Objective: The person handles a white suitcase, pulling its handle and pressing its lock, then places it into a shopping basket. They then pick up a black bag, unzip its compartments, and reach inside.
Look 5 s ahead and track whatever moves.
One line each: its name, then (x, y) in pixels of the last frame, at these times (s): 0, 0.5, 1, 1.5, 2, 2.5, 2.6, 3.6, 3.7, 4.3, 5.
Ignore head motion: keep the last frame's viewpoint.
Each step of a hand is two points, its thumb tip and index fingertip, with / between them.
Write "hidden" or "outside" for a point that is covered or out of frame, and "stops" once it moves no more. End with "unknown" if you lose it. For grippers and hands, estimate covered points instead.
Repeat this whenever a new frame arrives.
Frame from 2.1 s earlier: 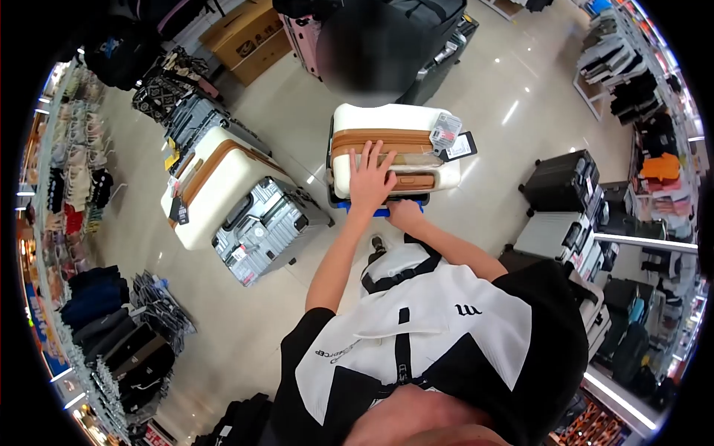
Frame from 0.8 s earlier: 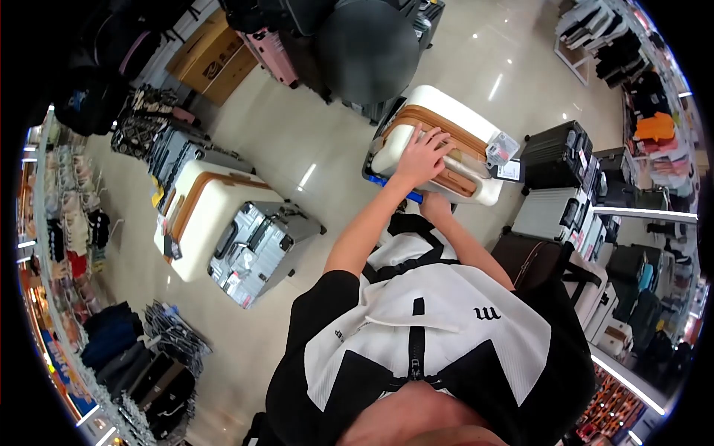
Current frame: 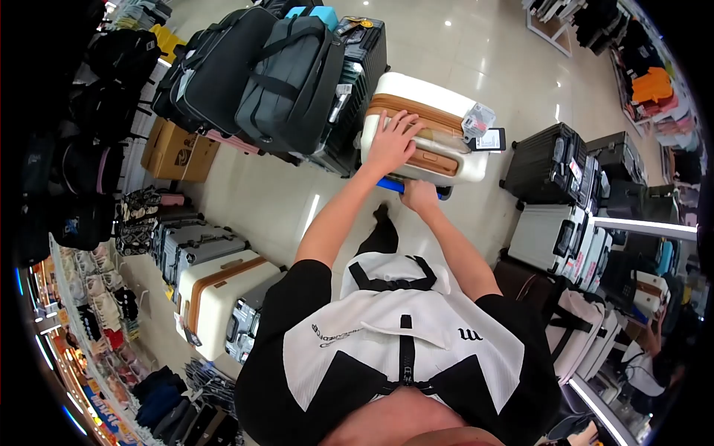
white suitcase with brown trim: (427, 127) (439, 59) (449, 23) outside outside outside outside outside outside outside outside
black wheeled shopping basket with blue handle: (397, 183) (407, 113) (406, 67) (449, 35) (448, 14) outside outside outside outside outside outside
left hand: (412, 141)/(421, 125) (432, 67)/(441, 55) (448, 32)/(454, 22) outside outside outside outside outside outside outside outside
right hand: (406, 193)/(408, 190) (418, 122)/(420, 120) (439, 80)/(441, 80) (457, 39)/(458, 39) (456, 15)/(456, 15) outside outside outside outside stops

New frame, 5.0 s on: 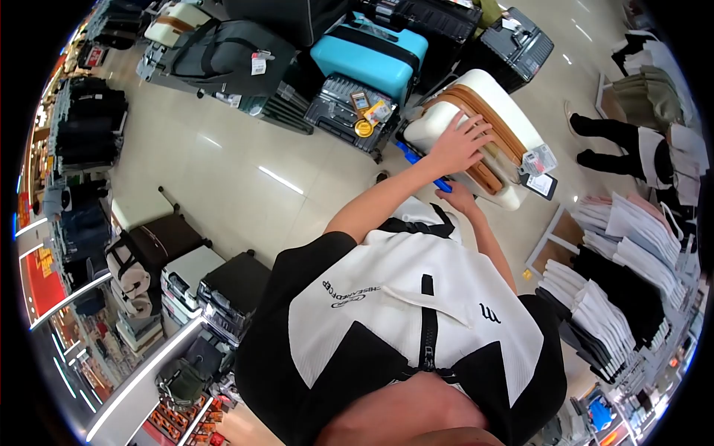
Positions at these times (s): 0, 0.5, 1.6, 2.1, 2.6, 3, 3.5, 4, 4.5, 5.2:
white suitcase with brown trim: (480, 139) (459, 138) (439, 151) (429, 194) (416, 240) (385, 274) (369, 314) (380, 308) (340, 284) (237, 234)
black wheeled shopping basket with blue handle: (413, 155) (402, 152) (382, 164) (368, 202) (353, 232) (342, 266) (352, 301) (398, 316) (374, 295) (293, 252)
left hand: (481, 155)/(492, 138) (451, 167)/(473, 150) (419, 185)/(443, 177) (408, 224)/(430, 213) (389, 264)/(406, 257) (373, 299)/(386, 293) (382, 327)/(382, 318) (395, 321)/(385, 317) (356, 294)/(343, 292) (254, 240)/(241, 242)
right hand: (436, 193)/(443, 195) (430, 195)/(434, 191) (406, 208)/(416, 199) (396, 242)/(408, 232) (379, 268)/(386, 255) (374, 301)/(377, 286) (389, 326)/(395, 323) (418, 323)/(420, 314) (394, 297)/(395, 286) (310, 250)/(311, 240)

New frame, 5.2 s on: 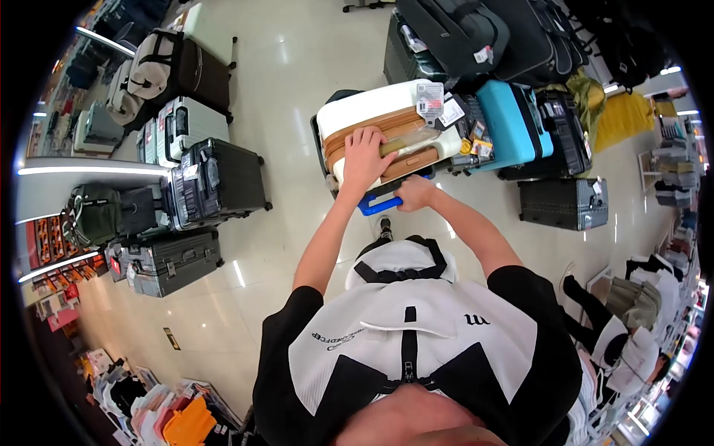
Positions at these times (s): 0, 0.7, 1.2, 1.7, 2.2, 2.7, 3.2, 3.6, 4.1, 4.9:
white suitcase with brown trim: (386, 134) (344, 37) outside outside outside outside outside outside outside outside
black wheeled shopping basket with blue handle: (380, 195) (336, 100) (313, 50) (304, 15) (307, 0) outside outside outside outside outside
left hand: (393, 154)/(383, 143) (342, 48)/(331, 40) (321, 5)/outside outside outside outside outside outside outside outside
right hand: (402, 208)/(407, 201) (357, 104)/(362, 102) (329, 54)/(334, 54) (315, 18)/(321, 18) outside outside outside outside outside outside

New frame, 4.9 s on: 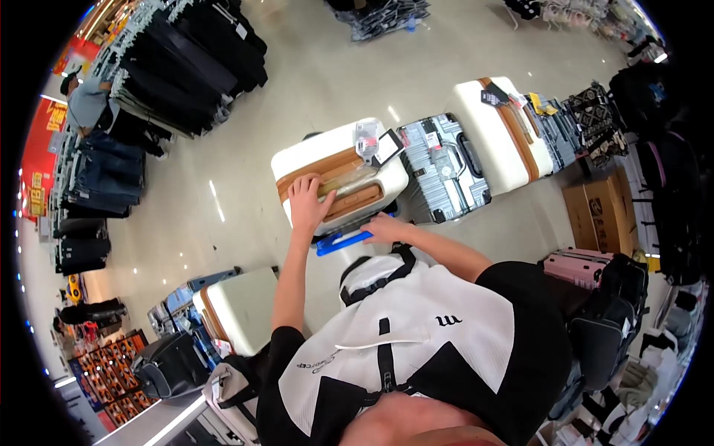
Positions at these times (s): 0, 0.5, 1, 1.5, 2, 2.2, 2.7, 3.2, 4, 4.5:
white suitcase with brown trim: (340, 174) (324, 134) (297, 100) (298, 80) (324, 48) (344, 35) (387, 7) outside outside (485, 13)
black wheeled shopping basket with blue handle: (346, 232) (329, 198) (309, 160) (299, 136) (308, 103) (323, 86) (361, 48) (391, 34) (436, 18) (461, 21)
left hand: (332, 192)/(322, 184) (318, 153)/(307, 144) (296, 112)/(289, 102) (297, 89)/(293, 79) (315, 58)/(315, 49) (333, 42)/(334, 34) (380, 11)/(380, 4) outside outside (455, 19)/(459, 20)
right hand: (365, 245)/(365, 235) (345, 215)/(349, 209) (322, 170)/(325, 166) (311, 144)/(313, 142) (316, 114)/(318, 113) (328, 98)/(330, 97) (368, 56)/(370, 56) (399, 42)/(400, 41) (440, 28)/(442, 26) (457, 23)/(460, 22)

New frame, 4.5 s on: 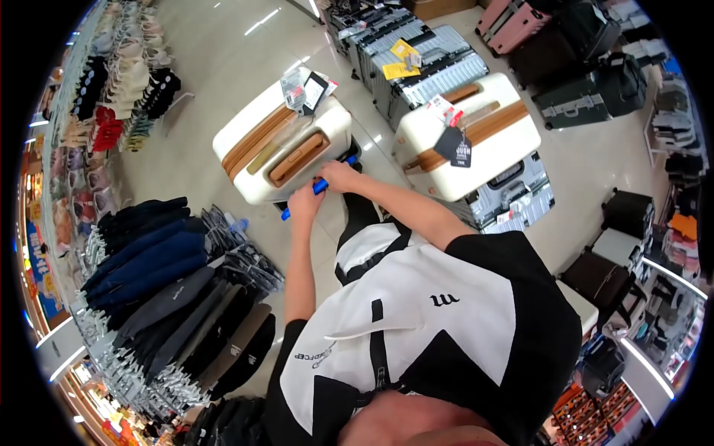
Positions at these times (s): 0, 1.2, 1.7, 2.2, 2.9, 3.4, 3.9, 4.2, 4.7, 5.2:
white suitcase with brown trim: (281, 136) (237, 73) (237, 86) (252, 90) (296, 144) (302, 197) (312, 236) (315, 245) (308, 251) (295, 288)
black wheeled shopping basket with blue handle: (319, 181) (272, 100) (283, 98) (300, 110) (337, 187) (318, 247) (284, 271) (275, 268) (280, 284) (292, 325)
left hand: (323, 192)/(316, 184) (275, 105)/(268, 109) (292, 105)/(285, 110) (307, 123)/(299, 126) (315, 208)/(308, 200) (307, 268)/(306, 258) (281, 292)/(281, 282) (273, 292)/(275, 282) (280, 305)/(279, 296) (264, 352)/(272, 352)
right hand: (327, 187)/(320, 181) (292, 93)/(285, 86) (293, 110)/(284, 99) (306, 129)/(299, 115) (316, 209)/(315, 198) (309, 266)/(311, 258) (286, 294)/(289, 288) (279, 294)/(283, 288) (286, 304)/(289, 299) (287, 337)/(290, 332)

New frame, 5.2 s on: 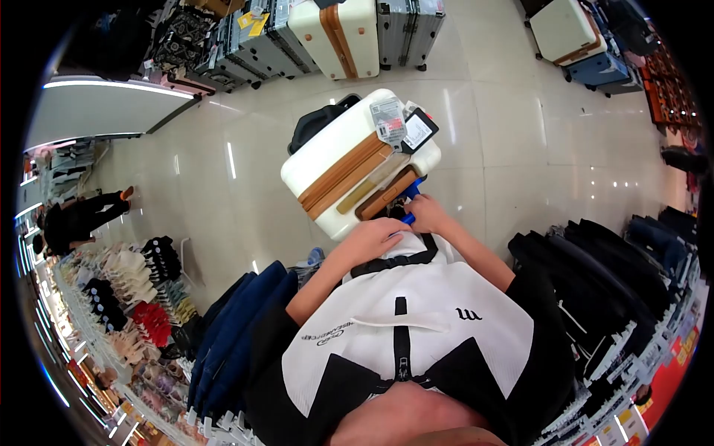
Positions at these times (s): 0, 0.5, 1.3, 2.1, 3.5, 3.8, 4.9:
white suitcase with brown trim: (359, 164) (379, 174) (403, 129) (510, 56) outside outside outside
black wheeled shopping basket with blue handle: (402, 204) (369, 231) (364, 169) (447, 82) (510, 4) outside outside
left hand: (397, 234)/(404, 224) (345, 201)/(346, 183) (387, 124)/(398, 117) (484, 35)/(494, 34) outside outside outside
right hand: (412, 222)/(410, 216) (393, 247)/(396, 242) (380, 194)/(386, 195) (460, 106)/(460, 105) (524, 12)/(522, 11) (519, 1)/outside outside

